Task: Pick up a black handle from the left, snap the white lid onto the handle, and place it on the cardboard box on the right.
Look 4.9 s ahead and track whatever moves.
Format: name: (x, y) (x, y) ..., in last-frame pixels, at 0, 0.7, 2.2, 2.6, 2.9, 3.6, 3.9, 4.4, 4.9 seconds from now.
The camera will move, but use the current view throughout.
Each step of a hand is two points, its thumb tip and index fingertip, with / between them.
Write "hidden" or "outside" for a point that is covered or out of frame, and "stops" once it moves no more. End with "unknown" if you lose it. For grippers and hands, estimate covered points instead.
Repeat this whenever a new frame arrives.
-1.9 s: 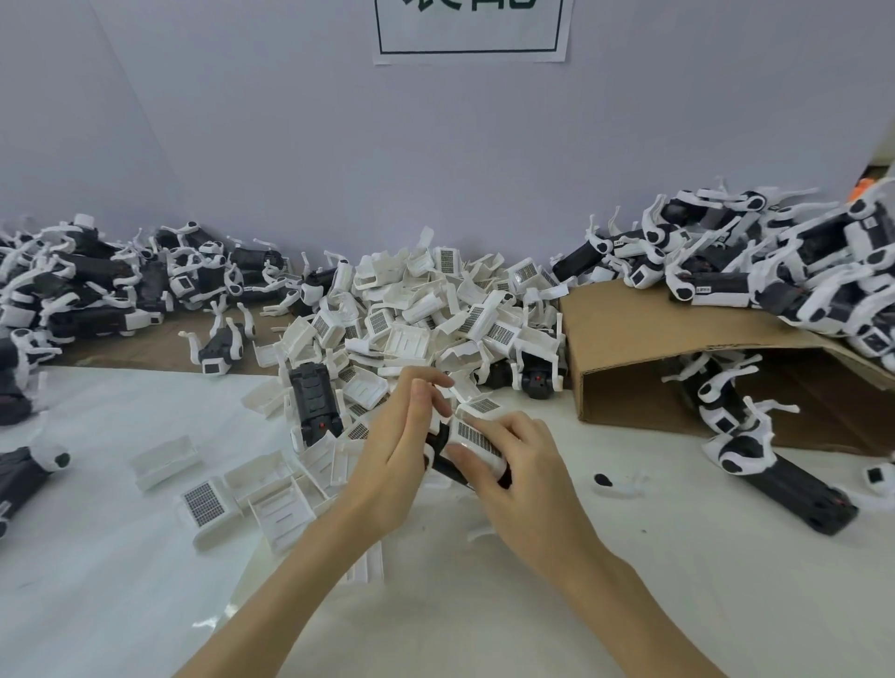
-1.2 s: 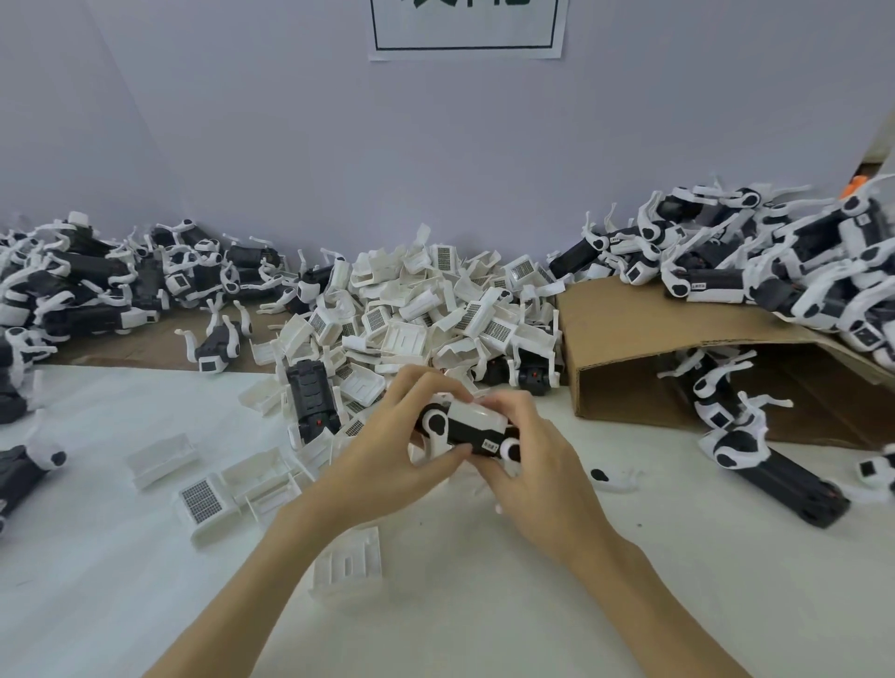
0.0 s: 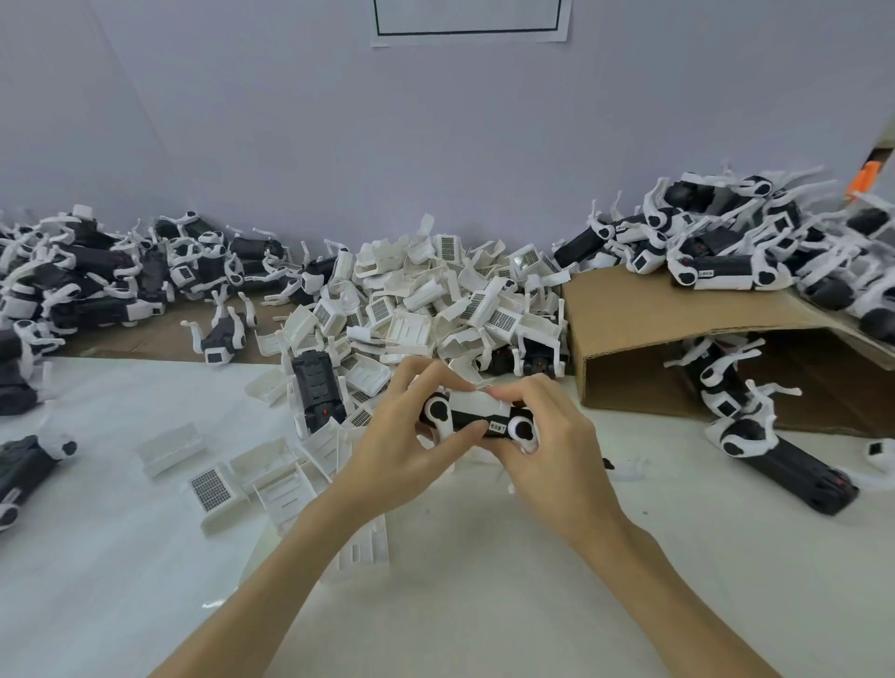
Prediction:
black handle with white legs: (480, 421) (483, 423) (485, 409) (489, 408) (481, 421) (493, 441) (475, 422) (469, 426) (709, 207)
white lid with grid: (478, 405) (486, 409) (485, 418) (489, 420) (483, 423) (493, 431) (479, 409) (475, 415) hidden
black handle with white legs: (317, 387) (317, 387) (317, 387) (317, 387) (317, 387) (317, 387) (317, 387) (317, 387) (357, 385)
left hand: (481, 421)/(472, 393) (484, 432)/(471, 395) (466, 422)/(475, 370) (467, 419)/(482, 376) (471, 432)/(478, 382) (486, 457)/(493, 389) (473, 406)/(459, 405) (469, 425)/(453, 412) (374, 367)/(341, 333)
right hand: (474, 436)/(494, 397) (483, 440)/(484, 394) (486, 432)/(490, 390) (492, 431)/(494, 398) (484, 441)/(486, 405) (507, 411)/(494, 404) (476, 447)/(476, 396) (470, 448)/(467, 399) (760, 205)/(691, 233)

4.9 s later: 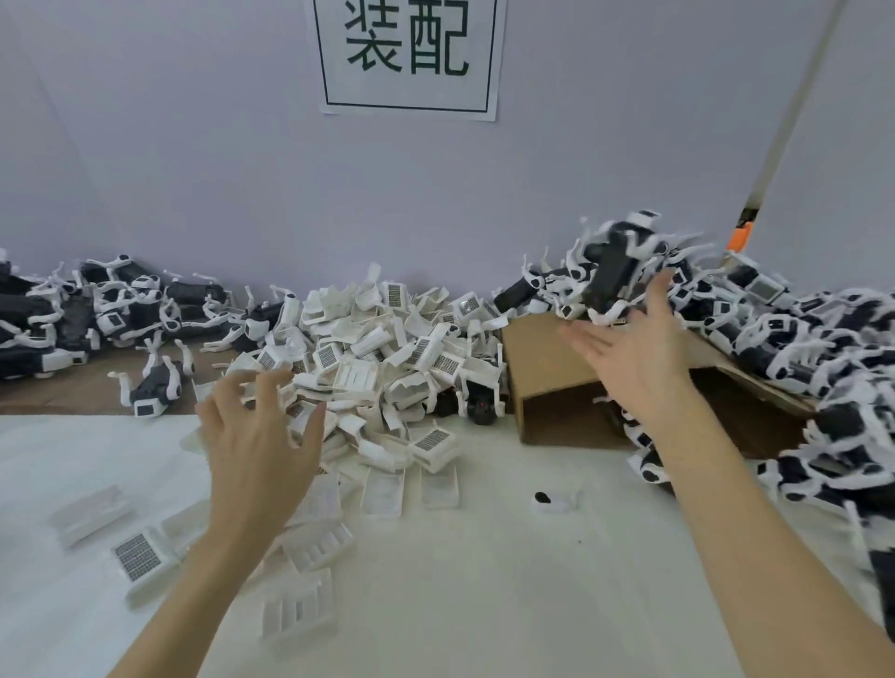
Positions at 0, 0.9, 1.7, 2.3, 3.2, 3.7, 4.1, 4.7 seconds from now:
black handle with white legs: (307, 435) (388, 426) (431, 440) (445, 438) (440, 449) (456, 473) (450, 451) (420, 447)
left hand: (320, 414)/(287, 382) (377, 418)/(355, 387) (417, 444)/(384, 387) (381, 447)/(398, 413) (448, 486)/(431, 411) (437, 458)/(424, 397) (434, 467)/(420, 431) (407, 482)/(393, 404)
right hand: (649, 269)/(602, 288) (457, 439)/(437, 445) (481, 418)/(461, 405) (468, 430)/(480, 400) (480, 420)/(455, 449) (435, 486)/(457, 424) (451, 462)/(470, 391) (446, 485)/(454, 415)

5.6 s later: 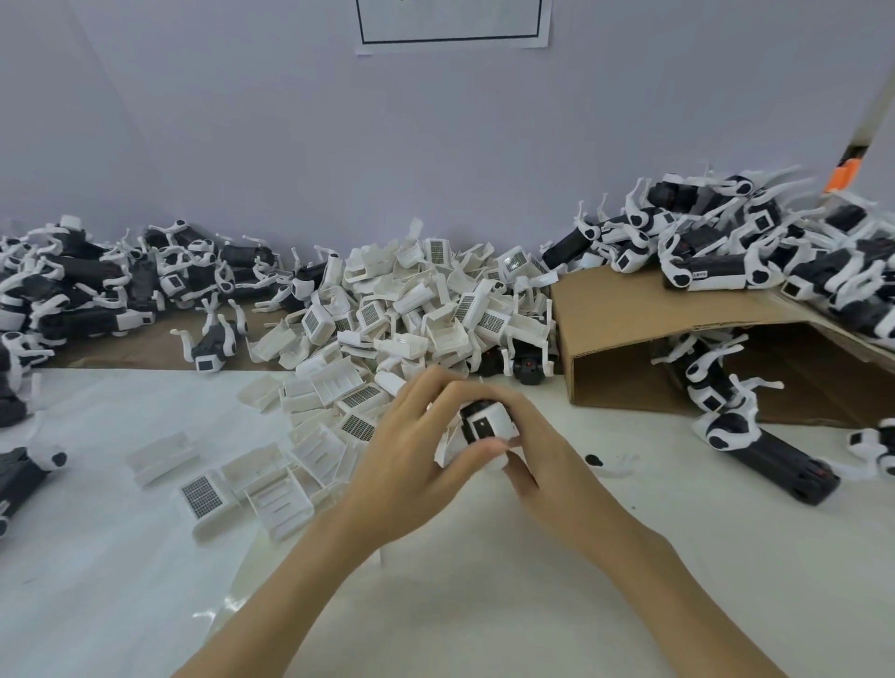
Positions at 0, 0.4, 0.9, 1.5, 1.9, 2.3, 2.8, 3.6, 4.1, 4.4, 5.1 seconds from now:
black handle with white legs: (482, 424) (478, 399) (453, 417) (387, 396) (408, 407) (459, 448) (455, 449) (456, 446) (455, 444) (468, 438) (475, 432)
white lid with grid: (477, 448) (477, 448) (491, 446) (505, 445) (514, 398) (537, 406) (467, 424) (463, 427) (458, 433) (469, 421) (476, 415)
left hand: (499, 420)/(491, 392) (439, 364)/(456, 398) (448, 372)/(439, 360) (355, 347)/(363, 366) (380, 356)/(388, 377) (426, 367)/(443, 409) (401, 359)/(444, 398) (398, 358)/(437, 406) (395, 356)/(435, 403) (473, 402)/(469, 387) (474, 447)/(464, 403)
right hand: (497, 447)/(473, 394) (487, 424)/(489, 396) (456, 456)/(477, 390) (483, 454)/(485, 450) (523, 396)/(512, 393) (500, 409)/(521, 392) (472, 432)/(458, 408) (446, 464)/(459, 414) (452, 454)/(455, 418) (467, 451)/(468, 404) (471, 453)/(484, 402)

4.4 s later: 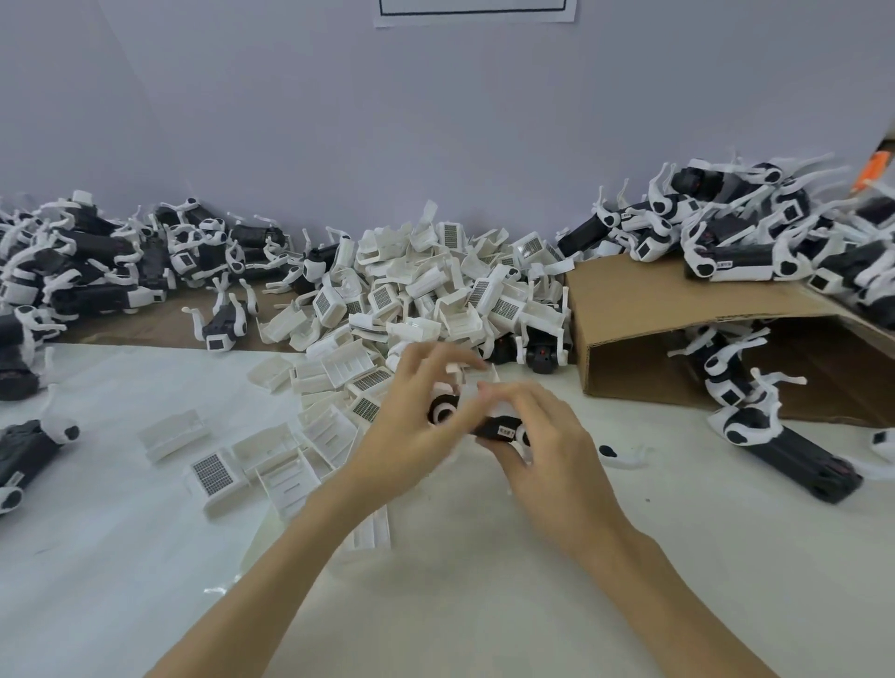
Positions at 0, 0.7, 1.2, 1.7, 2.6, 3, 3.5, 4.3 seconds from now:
black handle with white legs: (482, 424) (491, 418) (489, 421) (502, 425) (497, 401) (485, 416) (476, 401) (495, 395)
white lid with grid: (485, 407) (490, 401) (492, 407) (510, 416) (494, 409) (487, 427) (480, 404) hidden
left hand: (490, 387)/(485, 372) (488, 434)/(479, 388) (494, 433)/(484, 393) (497, 436)/(507, 413) (483, 410)/(486, 355) (487, 411)/(479, 356) (473, 367)/(452, 366) (525, 417)/(459, 397)
right hand: (480, 437)/(483, 390) (484, 439)/(499, 388) (487, 440)/(500, 397) (524, 407)/(494, 396) (493, 427)/(498, 391) (475, 455)/(487, 414) (478, 442)/(491, 383) (505, 432)/(486, 386)

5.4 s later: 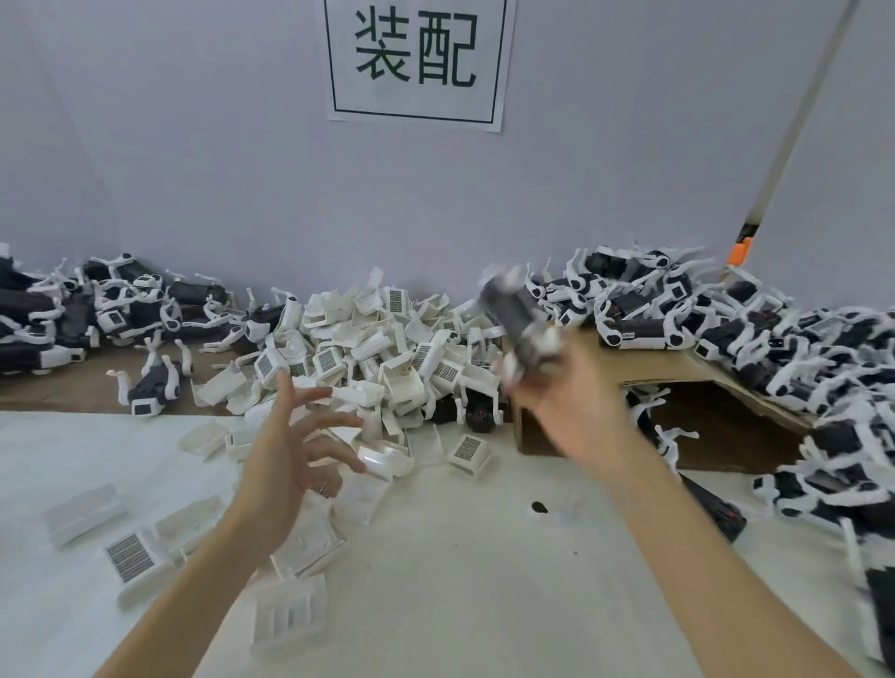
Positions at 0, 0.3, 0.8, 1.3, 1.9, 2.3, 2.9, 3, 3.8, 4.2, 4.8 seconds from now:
black handle with white legs: (520, 322) (706, 279) hidden hidden hidden hidden hidden hidden hidden hidden hidden
black handle with white legs: (152, 384) (152, 384) (152, 384) (181, 374) (379, 410) (427, 460) (414, 460) (416, 461) (422, 469) (418, 477) (432, 485)
left hand: (288, 372)/(337, 392) (348, 411)/(349, 435) (241, 378)/(238, 380) (196, 393)/(183, 383) (373, 415)/(356, 405) (408, 446)/(396, 424) (347, 398)/(405, 446) (358, 402)/(395, 439) (410, 472)/(403, 417) (412, 515)/(411, 426) (471, 523)/(439, 421)
right hand: (543, 335)/(515, 345) (520, 367)/(476, 378) (419, 416)/(384, 418) (411, 414)/(376, 425) (440, 416)/(419, 412) (464, 443)/(451, 439) (442, 500)/(457, 409) (462, 489)/(462, 407) (467, 464)/(454, 435) (433, 520)/(441, 441) (445, 511)/(429, 448)

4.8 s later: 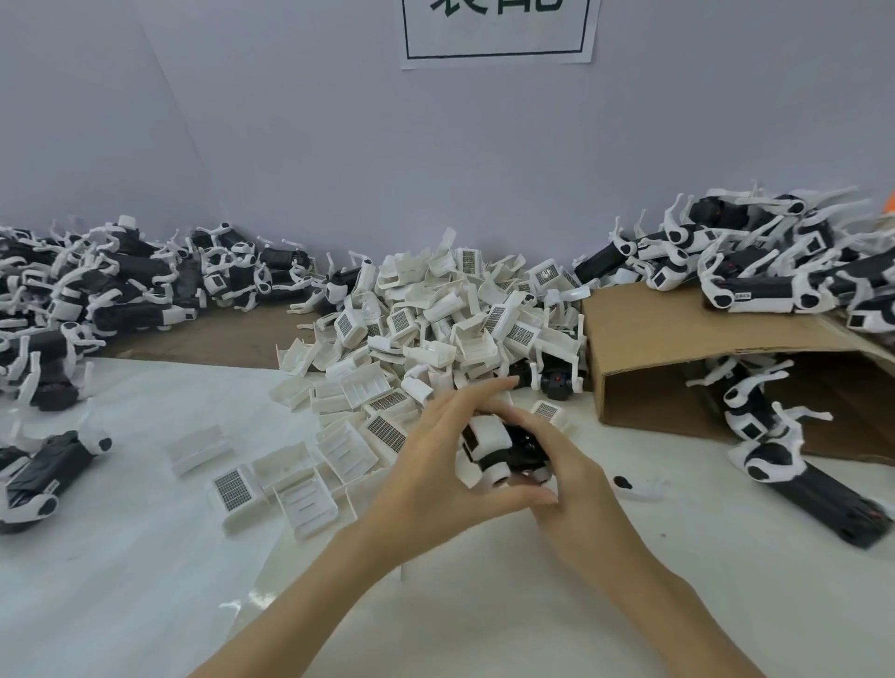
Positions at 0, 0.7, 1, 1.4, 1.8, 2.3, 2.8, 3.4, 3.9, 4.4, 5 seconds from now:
black handle with white legs: (506, 449) (510, 429) (489, 420) (462, 438) (428, 449) (471, 427) (484, 457) (510, 480) (500, 471) (509, 477) (513, 474)
white lid with grid: (547, 415) (547, 415) (547, 415) (547, 415) (547, 415) (547, 415) (552, 444) (516, 415) (565, 394) (553, 401) (575, 433)
left hand: (548, 492)/(515, 383) (499, 434)/(489, 389) (467, 392)/(465, 402) (401, 353)/(453, 391) (338, 345)/(420, 406) (452, 373)/(458, 417) (474, 393)/(468, 431) (501, 432)/(519, 423) (483, 419)/(495, 409) (486, 413)/(498, 416) (496, 494)/(505, 423)
right hand: (518, 477)/(502, 411) (499, 464)/(524, 407) (510, 446)/(500, 433) (479, 492)/(505, 411) (445, 511)/(479, 430) (555, 410)/(528, 403) (533, 468)/(544, 440) (526, 429)/(533, 403) (585, 401)/(563, 400) (588, 394)/(561, 375) (602, 394)/(581, 394)

